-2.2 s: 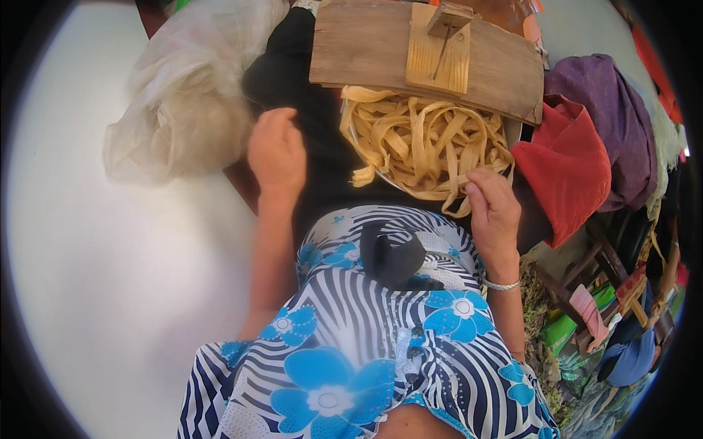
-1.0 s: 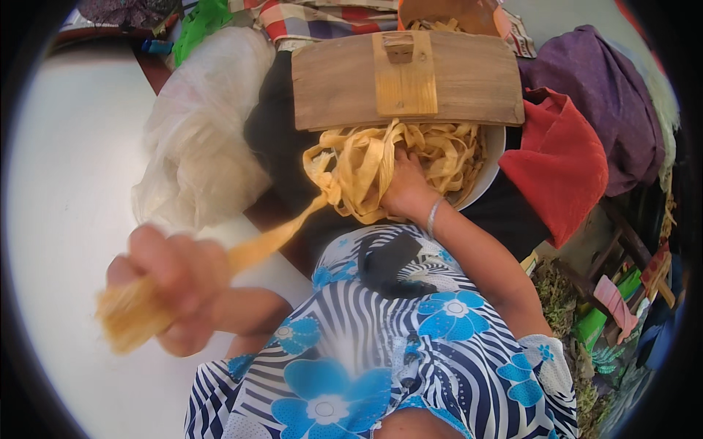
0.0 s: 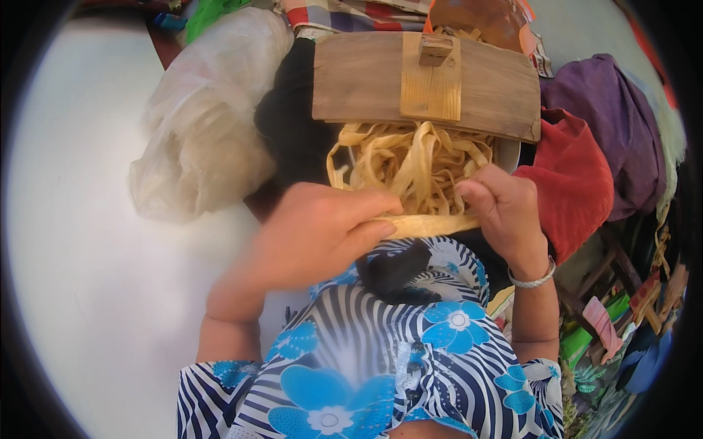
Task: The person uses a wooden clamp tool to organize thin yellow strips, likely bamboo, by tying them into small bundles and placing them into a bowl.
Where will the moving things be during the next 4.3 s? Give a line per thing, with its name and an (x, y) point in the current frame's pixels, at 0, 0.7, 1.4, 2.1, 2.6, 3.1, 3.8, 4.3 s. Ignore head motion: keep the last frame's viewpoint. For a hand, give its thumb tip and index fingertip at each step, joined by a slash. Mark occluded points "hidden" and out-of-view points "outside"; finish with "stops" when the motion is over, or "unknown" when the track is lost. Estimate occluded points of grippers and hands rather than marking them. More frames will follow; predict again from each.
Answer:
long flat yellow strip: (423, 225) (491, 128) (470, 147) (459, 144) (443, 146) (443, 100) (444, 141) (491, 152)
left hand: (390, 230)/(392, 210) (482, 157)/(490, 142) (466, 158)/(476, 136) (457, 135)/(454, 137) (427, 151)/(426, 141) (419, 94)/(423, 99) (445, 141)/(444, 150) (466, 167)/(479, 163)
right hand: (455, 190)/(474, 200) (477, 129)/(480, 106) (463, 144)/(452, 134) (461, 151)/(460, 144) (477, 141)/(477, 112) (466, 103)/(462, 96) (457, 123)/(460, 118) (462, 160)/(454, 131)

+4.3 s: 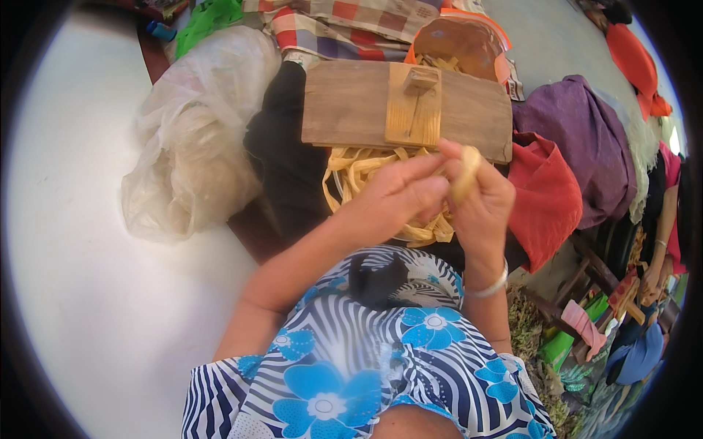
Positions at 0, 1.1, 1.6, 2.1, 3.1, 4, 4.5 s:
long flat yellow strip: (465, 173) (439, 161) (422, 178) (419, 148) (435, 158) (447, 174) (434, 181)
left hand: (444, 187)/(455, 183) (435, 168)/(432, 159) (403, 192)/(405, 189) (404, 149)/(408, 147) (427, 173)/(433, 178) (440, 205)/(454, 175) (415, 187)/(425, 169)
right hand: (440, 181)/(433, 157) (434, 169)/(429, 165) (447, 163)/(442, 154) (443, 141)/(436, 140) (437, 168)/(441, 162) (435, 176)/(435, 146) (429, 178)/(423, 183)

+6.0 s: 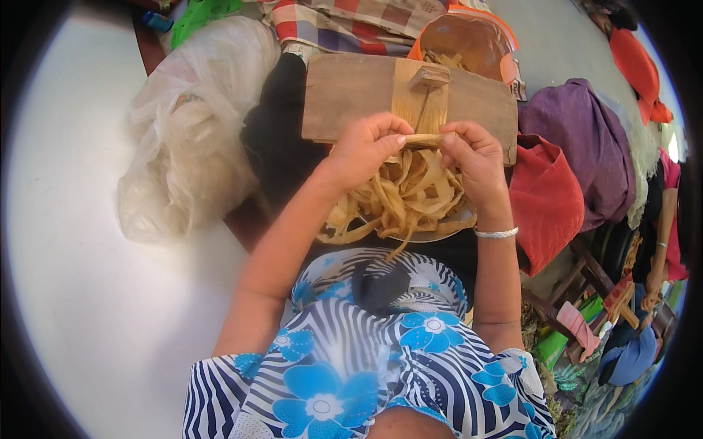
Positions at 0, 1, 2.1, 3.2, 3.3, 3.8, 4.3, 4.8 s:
long flat yellow strip: (423, 139) (442, 169) (444, 156) (448, 171) (443, 182) (443, 169) (441, 178) (437, 171)
left hand: (405, 137)/(410, 138) (440, 183)/(439, 193) (443, 178)/(448, 175) (437, 177)/(431, 180) (420, 187)/(417, 190) (424, 178)/(427, 172) (433, 195)/(426, 197) (422, 162)/(424, 173)
right hand: (446, 138)/(441, 132) (455, 170)/(460, 174) (449, 160)/(444, 143) (458, 178)/(457, 168) (467, 175)/(469, 162) (466, 168)/(471, 148) (457, 174)/(451, 162) (458, 166)/(452, 159)

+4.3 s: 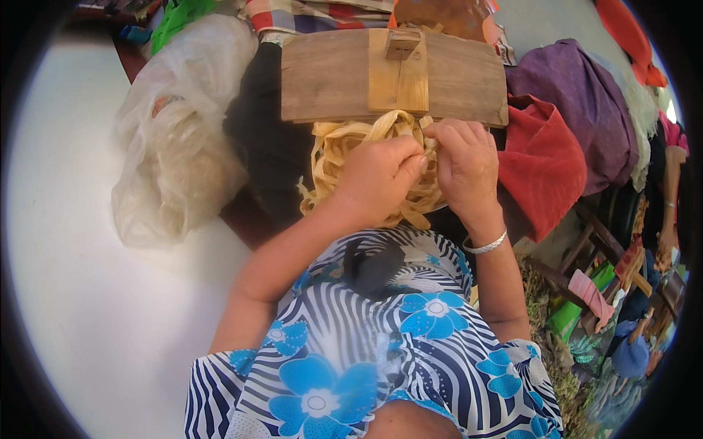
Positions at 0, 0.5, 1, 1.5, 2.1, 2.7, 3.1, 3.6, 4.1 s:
long flat yellow strip: (428, 143) (424, 136) (408, 88) (414, 130) (471, 173) (431, 148) (442, 140) (401, 153) (415, 127)
left hand: (421, 161)/(415, 164) (406, 128)/(410, 140) (384, 82)/(384, 85) (423, 131)/(425, 133) (434, 193)/(453, 157) (413, 157)/(424, 138) (436, 154)/(435, 132) (392, 166)/(391, 161) (400, 130)/(402, 129)
right hand: (446, 138)/(437, 126) (445, 129)/(438, 122) (428, 88)/(425, 82) (421, 119)/(425, 115) (433, 189)/(417, 158) (425, 144)/(419, 146) (434, 143)/(425, 137) (448, 133)/(449, 117) (434, 123)/(430, 122)

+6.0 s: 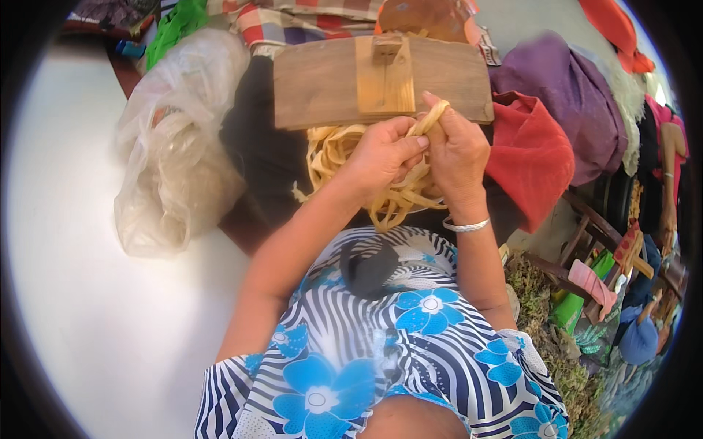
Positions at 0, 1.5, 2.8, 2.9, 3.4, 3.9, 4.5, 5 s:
long flat yellow strip: (429, 120) (393, 143) (411, 142) (380, 201) (412, 119) (413, 150) (411, 132) (402, 140)
left hand: (423, 141)/(432, 135) (378, 149)/(375, 148) (399, 162)/(402, 165) (362, 179)/(374, 181) (414, 143)/(427, 127) (399, 156)/(407, 134) (401, 134)/(397, 135) (387, 152)/(386, 146)
right hand: (431, 119)/(427, 102) (441, 119)/(438, 94) (417, 119)/(424, 127) (401, 181)/(410, 185) (410, 121)/(402, 102) (405, 148)/(392, 149) (413, 143)/(412, 136) (415, 136)/(412, 109)

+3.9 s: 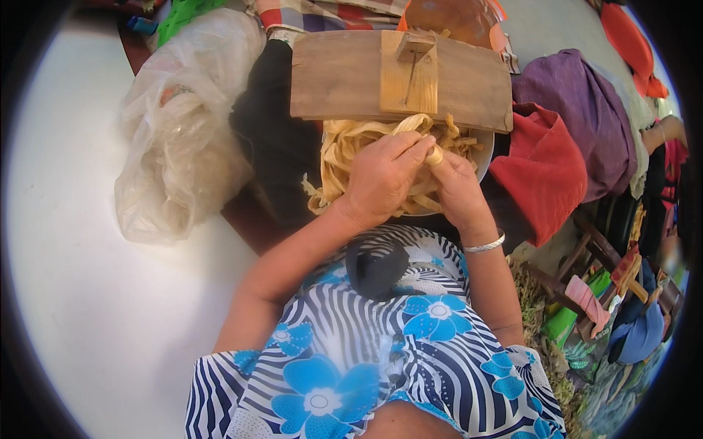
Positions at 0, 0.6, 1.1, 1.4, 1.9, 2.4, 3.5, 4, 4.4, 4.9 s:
long flat yellow strip: (434, 156) (433, 137) (427, 145) (426, 153) (408, 94) (419, 173) (430, 155) (440, 138) (411, 155) (422, 124)
left hand: (420, 160)/(431, 139) (423, 138)/(419, 138) (409, 155)/(409, 149) (407, 149)/(406, 145) (385, 83)/(382, 83) (427, 155)/(430, 159) (409, 160)/(418, 147) (430, 141)/(426, 135) (391, 162)/(390, 154) (391, 120)/(392, 128)
right hand: (426, 152)/(411, 151) (435, 149)/(434, 141) (441, 142)/(439, 114) (446, 158)/(440, 154) (430, 92)/(425, 87) (430, 128)/(436, 130) (425, 155)/(417, 159) (438, 149)/(437, 141) (480, 142)/(485, 118) (478, 108)/(470, 104)

